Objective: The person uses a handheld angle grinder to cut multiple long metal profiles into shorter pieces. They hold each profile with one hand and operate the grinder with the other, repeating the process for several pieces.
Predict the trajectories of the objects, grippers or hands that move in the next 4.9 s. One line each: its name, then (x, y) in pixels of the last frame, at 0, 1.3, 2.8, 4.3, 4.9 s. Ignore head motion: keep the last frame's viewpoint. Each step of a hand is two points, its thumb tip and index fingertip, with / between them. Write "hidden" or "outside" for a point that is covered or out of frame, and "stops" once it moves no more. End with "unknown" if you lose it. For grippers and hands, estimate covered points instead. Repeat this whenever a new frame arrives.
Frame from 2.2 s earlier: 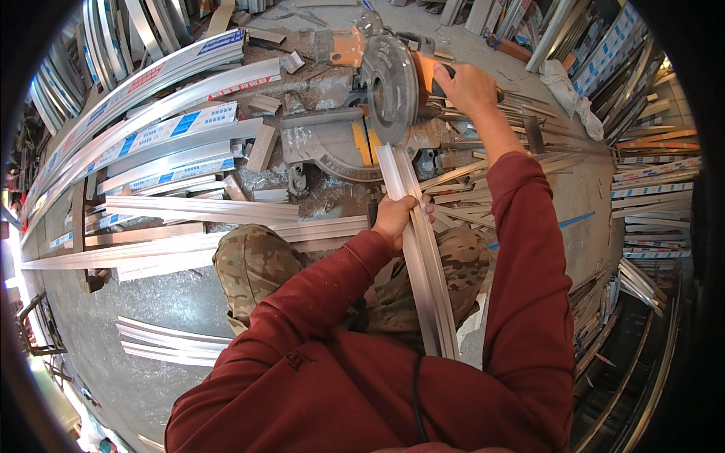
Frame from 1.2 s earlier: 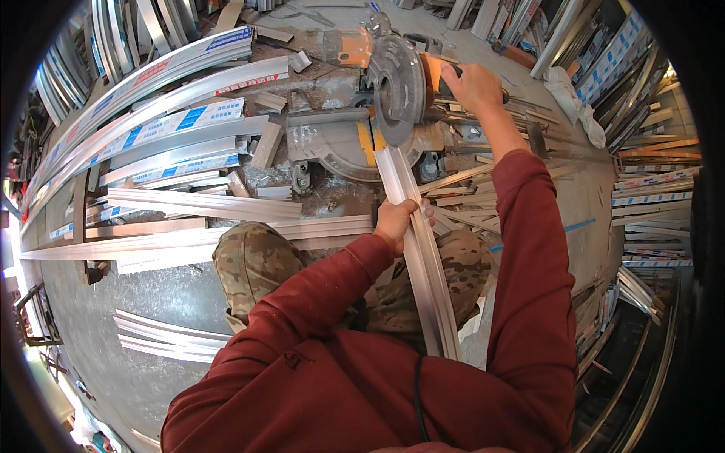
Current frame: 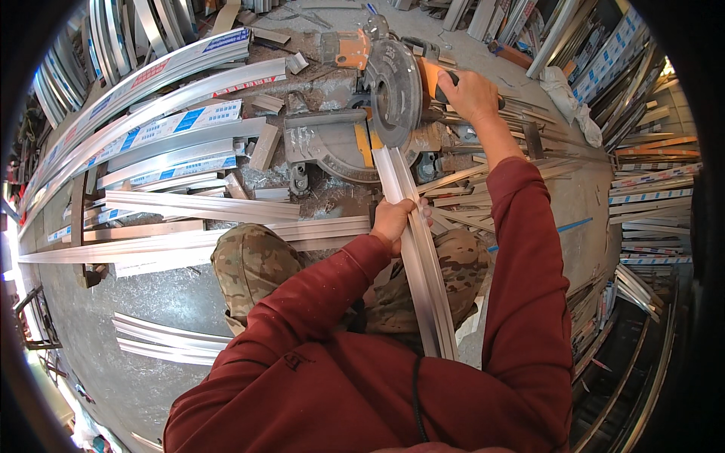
silver grooved aluminum profile: (419, 254) (420, 254) (419, 255) (419, 250) (452, 251)
orange and gray miter saw head: (397, 89) (397, 88) hidden (397, 81) (392, 49)
left hand: (415, 205)/(422, 200) (416, 205)/(422, 200) (414, 206)/(422, 201) (414, 204)/(424, 200) (432, 191)/(445, 184)

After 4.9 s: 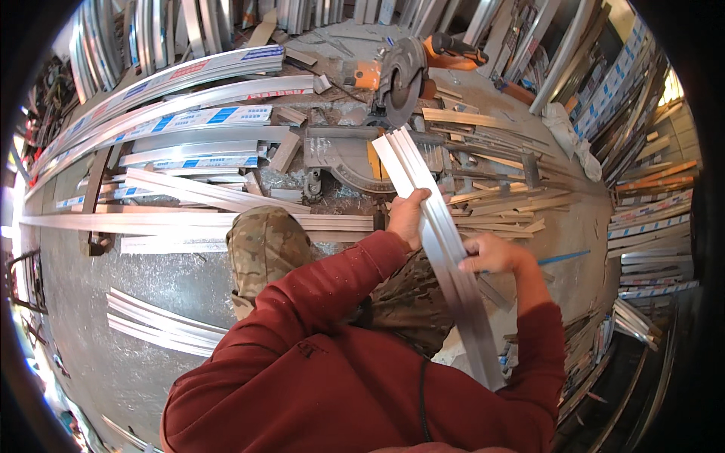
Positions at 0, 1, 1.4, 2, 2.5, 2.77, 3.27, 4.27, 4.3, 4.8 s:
silver grooved aluminum profile: (445, 247) (442, 223) (418, 249) (419, 252) (417, 258) (417, 257) (417, 256) (417, 253) (417, 253) (422, 258)
orange and gray miter saw head: (403, 77) (403, 77) (403, 77) (404, 92) (401, 104) (401, 106) (403, 109) stops
left hand: (428, 191)/(440, 188) (356, 178)/(373, 171) (382, 182)/(401, 187) (408, 198)/(422, 206) (407, 202)/(422, 211) (407, 200)/(422, 210) (407, 197)/(419, 205) (408, 193)/(410, 198) (408, 192)/(410, 198) (413, 205)/(419, 207)
right hand: (461, 268)/(463, 262) (534, 287)/(523, 282) (541, 130)/(527, 142) (438, 64)/(453, 73) (437, 84)/(451, 98) (437, 88)/(452, 102) (439, 92)/(451, 106) stops

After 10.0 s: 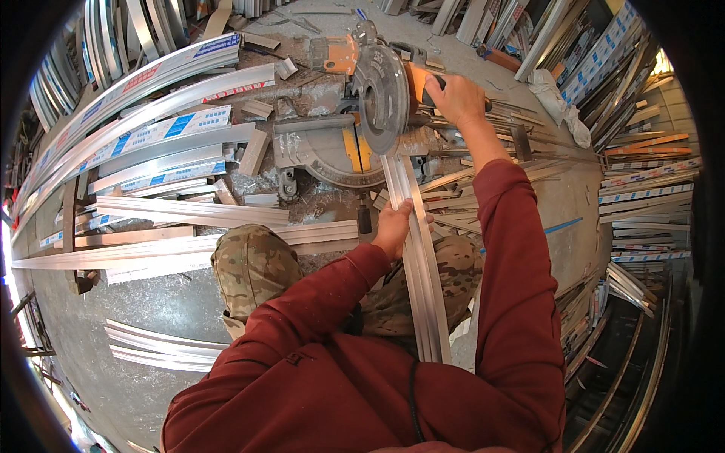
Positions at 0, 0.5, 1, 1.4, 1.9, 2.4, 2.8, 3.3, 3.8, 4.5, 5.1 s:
silver grooved aluminum profile: (419, 258) (420, 258) (419, 258) (419, 258) (419, 258) (420, 258) (418, 253) (354, 216) (168, 331) (181, 354) hidden
orange and gray miter saw head: (383, 95) (384, 96) (384, 96) (383, 96) (384, 96) (384, 95) (384, 86) (379, 57) stops
left hand: (409, 200)/(413, 201) (409, 199)/(414, 198) (409, 198)/(412, 199) (409, 199)/(413, 198) (409, 198)/(412, 198) (409, 197)/(414, 196) (404, 196)/(411, 196) (263, 148)/(275, 139) (168, 313)/(166, 307) (188, 345)/(180, 356) (258, 281)/(257, 259)
right hand: (426, 78)/(441, 91) (427, 80)/(439, 93) (427, 84)/(439, 93) (426, 84)/(439, 93) (427, 83)/(440, 94) (427, 80)/(440, 93) (432, 55)/(444, 71) (462, 270)/(445, 257) (250, 325)/(224, 309) (373, 274)/(366, 262) (462, 261)/(466, 240)

